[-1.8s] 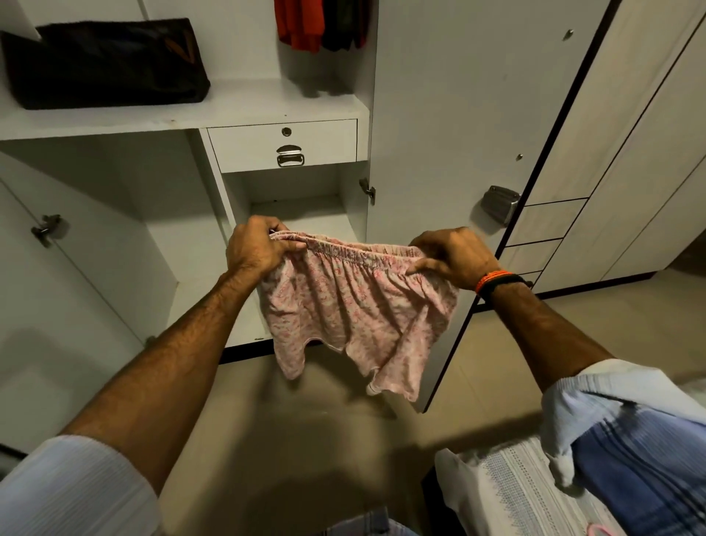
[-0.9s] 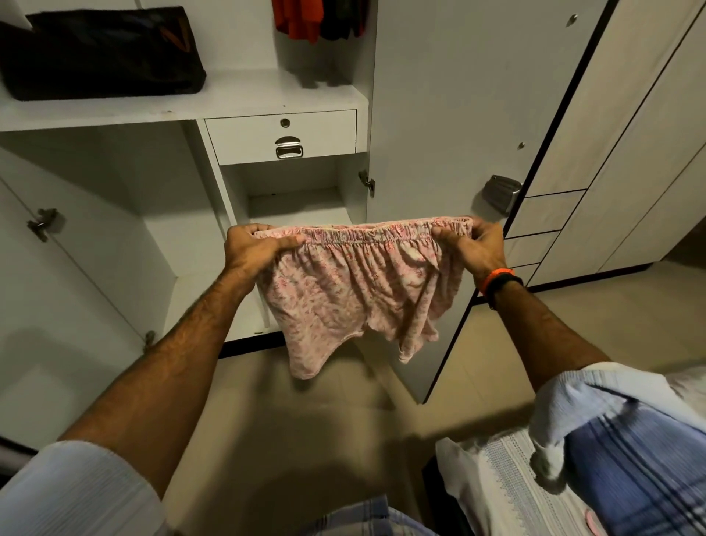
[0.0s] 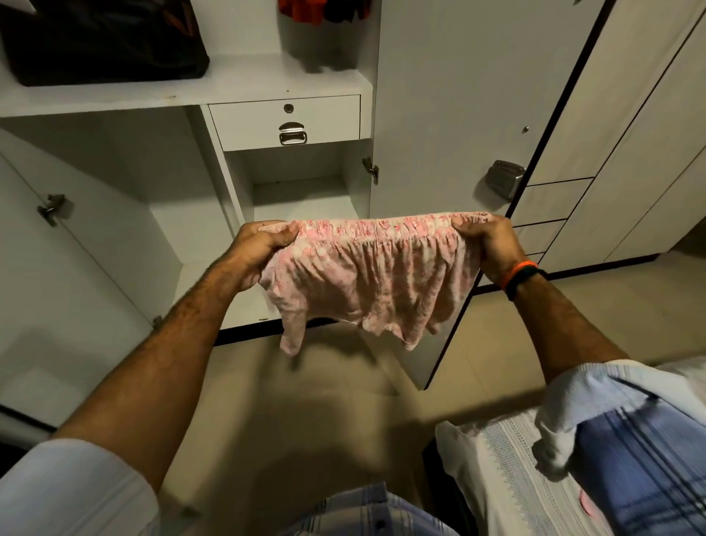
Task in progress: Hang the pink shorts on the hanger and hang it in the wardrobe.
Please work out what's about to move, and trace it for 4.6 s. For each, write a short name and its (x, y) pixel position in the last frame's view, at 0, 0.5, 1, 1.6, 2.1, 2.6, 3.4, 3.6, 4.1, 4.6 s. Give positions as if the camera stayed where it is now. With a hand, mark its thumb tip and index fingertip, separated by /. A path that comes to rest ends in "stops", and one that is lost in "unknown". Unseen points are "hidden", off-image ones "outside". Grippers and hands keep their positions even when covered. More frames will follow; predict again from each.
pink floral shorts: (372, 274) (359, 302) (365, 300) (366, 296) (349, 304) (355, 308) (402, 355) (429, 379) (525, 454) (594, 500)
left hand: (299, 231)/(301, 235) (364, 235)/(361, 239) (342, 178)/(397, 223) (352, 246)/(339, 229) (363, 253)/(357, 240) (371, 271)/(354, 235) (435, 313)/(431, 320) (454, 355)/(459, 358) (572, 417)/(549, 413) (635, 472)/(614, 468)
right hand: (450, 227)/(446, 226) (373, 225)/(376, 235) (364, 234)/(360, 221) (399, 228)/(385, 216) (396, 221)/(405, 248) (372, 250)/(359, 257) (426, 345)/(409, 320) (469, 386)/(458, 354) (605, 458)/(602, 444) (672, 533)/(679, 532)

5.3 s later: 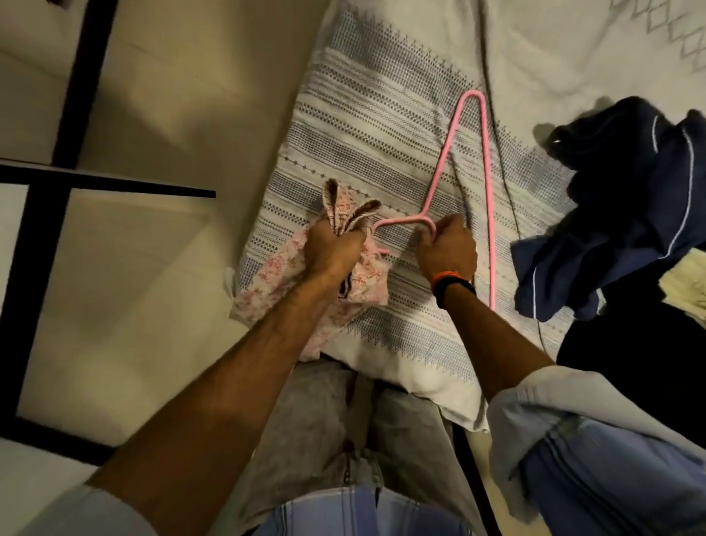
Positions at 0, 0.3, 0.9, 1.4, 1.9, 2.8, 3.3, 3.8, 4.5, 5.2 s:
pink floral shorts: (347, 282) (345, 284) (274, 346) outside outside hidden outside outside outside outside
pink plastic hanger: (455, 210) (450, 217) (349, 535) outside outside outside outside outside outside outside
left hand: (364, 224)/(355, 218) (360, 224)/(354, 222) (258, 293)/(252, 276) outside unknown
right hand: (422, 226)/(439, 227) (429, 230)/(431, 222) (309, 286)/(307, 285) outside unknown

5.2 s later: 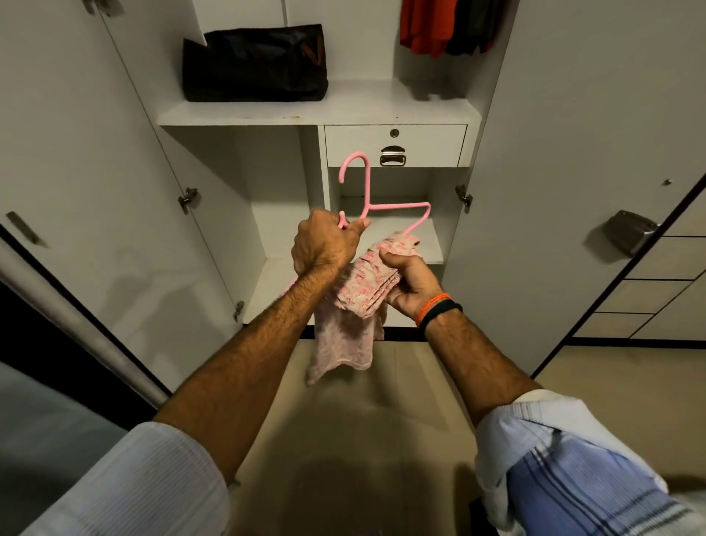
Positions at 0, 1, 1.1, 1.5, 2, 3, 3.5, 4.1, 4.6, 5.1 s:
pink floral shorts: (355, 301) (339, 291) (342, 293) (351, 276) (344, 298) (362, 299) (362, 312) (353, 299) (350, 300) (348, 295)
pink plastic hanger: (362, 227) (346, 217) (345, 217) (333, 224) (339, 232) (348, 222) (346, 233) (359, 226) (353, 223) (348, 229)
left hand: (366, 211)/(347, 226) (345, 198)/(333, 220) (345, 199)/(332, 220) (344, 209)/(326, 230) (349, 220)/(334, 239) (305, 241)/(293, 244) (306, 251)/(292, 259) (271, 256)/(270, 252) (297, 233)/(281, 232) (283, 236)/(274, 242)
right hand: (376, 259)/(371, 254) (384, 240)/(396, 245) (376, 237)/(383, 250) (391, 218)/(389, 215) (389, 226)/(410, 216) (361, 207)/(366, 204) (357, 214)/(363, 211) (371, 208)/(377, 206) (369, 207)/(372, 205) (360, 211)/(365, 212)

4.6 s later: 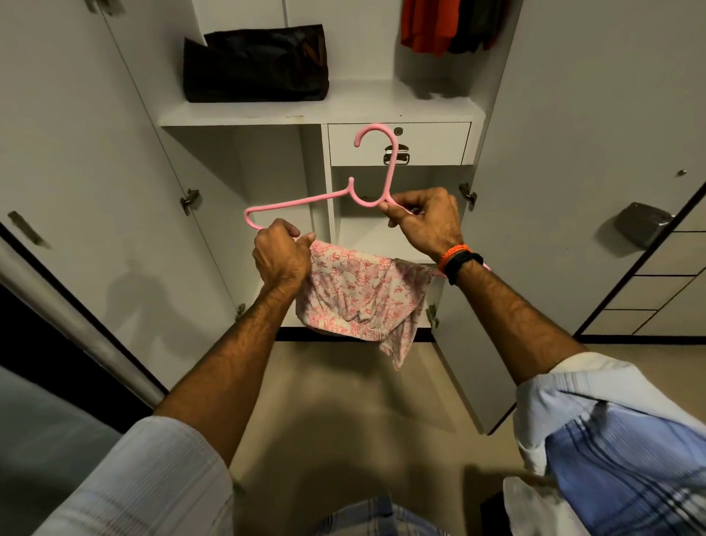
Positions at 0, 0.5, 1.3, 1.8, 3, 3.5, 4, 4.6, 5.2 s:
pink floral shorts: (364, 296) (362, 292) (314, 272) (326, 277) (340, 301) (337, 276) (376, 281) (373, 269) (350, 240)
pink plastic hanger: (367, 218) (363, 224) (361, 215) (369, 218) (356, 217) (364, 200) (382, 204) (383, 191) (368, 148)
left hand: (309, 229)/(292, 229) (295, 233)/(285, 239) (392, 258)/(378, 260) (385, 250)/(384, 254) (392, 253)/(382, 241) (433, 251)/(430, 237) (385, 249)/(376, 239) (341, 190)/(329, 181) (336, 132)/(329, 128)
right hand: (384, 201)/(386, 199) (375, 205)/(379, 206) (375, 195)/(379, 201) (378, 196)/(385, 203) (371, 200)/(375, 204) (382, 180)/(385, 182) (399, 184)/(404, 182) (399, 175)/(403, 178) (385, 126)/(389, 126)

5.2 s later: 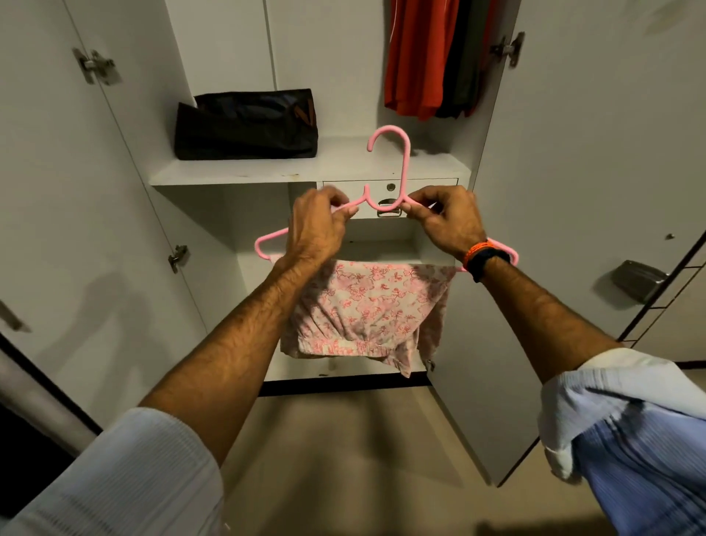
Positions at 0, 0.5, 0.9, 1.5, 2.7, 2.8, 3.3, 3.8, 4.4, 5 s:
pink floral shorts: (370, 311) (368, 211) (368, 115) (350, 36) outside outside outside (311, 23) (257, 11) (212, 6)
pink plastic hanger: (384, 221) (382, 143) (379, 57) outside outside outside outside outside outside outside
left hand: (353, 206)/(344, 202) (357, 185)/(355, 182) (357, 99)/(355, 99) (354, 3)/(355, 6) outside outside outside outside outside outside
right hand: (402, 202)/(404, 201) (394, 119)/(399, 120) (389, 28)/(394, 25) outside outside outside outside outside outside outside

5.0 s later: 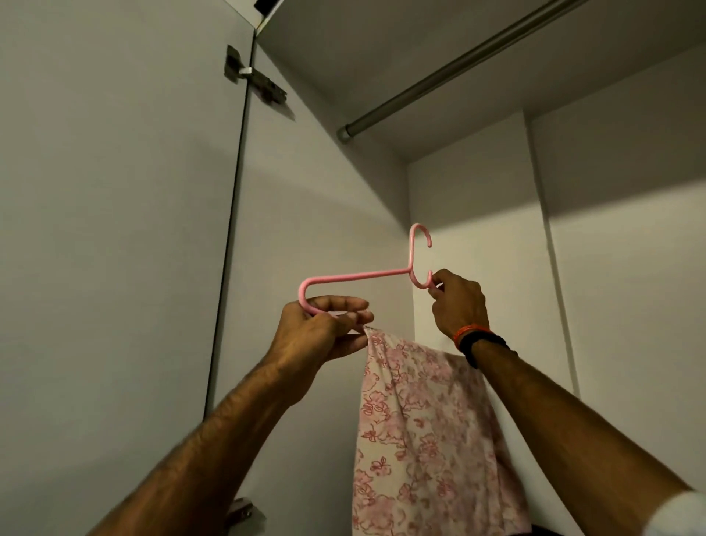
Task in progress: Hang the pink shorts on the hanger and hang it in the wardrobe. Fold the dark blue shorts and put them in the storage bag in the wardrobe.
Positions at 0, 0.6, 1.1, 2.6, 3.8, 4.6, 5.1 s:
pink floral shorts: (430, 442) (372, 318) (345, 261) (350, 261) (281, 276) hidden hidden
pink plastic hanger: (410, 290) (356, 206) (339, 160) (340, 163) hidden hidden hidden
left hand: (353, 319)/(362, 309) (317, 205)/(310, 181) (300, 166)/(292, 142) (301, 181)/(275, 143) (487, 505)/(458, 446) unknown
right hand: (439, 292)/(434, 282) (381, 208)/(379, 201) (362, 160)/(361, 152) (342, 184)/(358, 161) (508, 480)/(546, 448) unknown

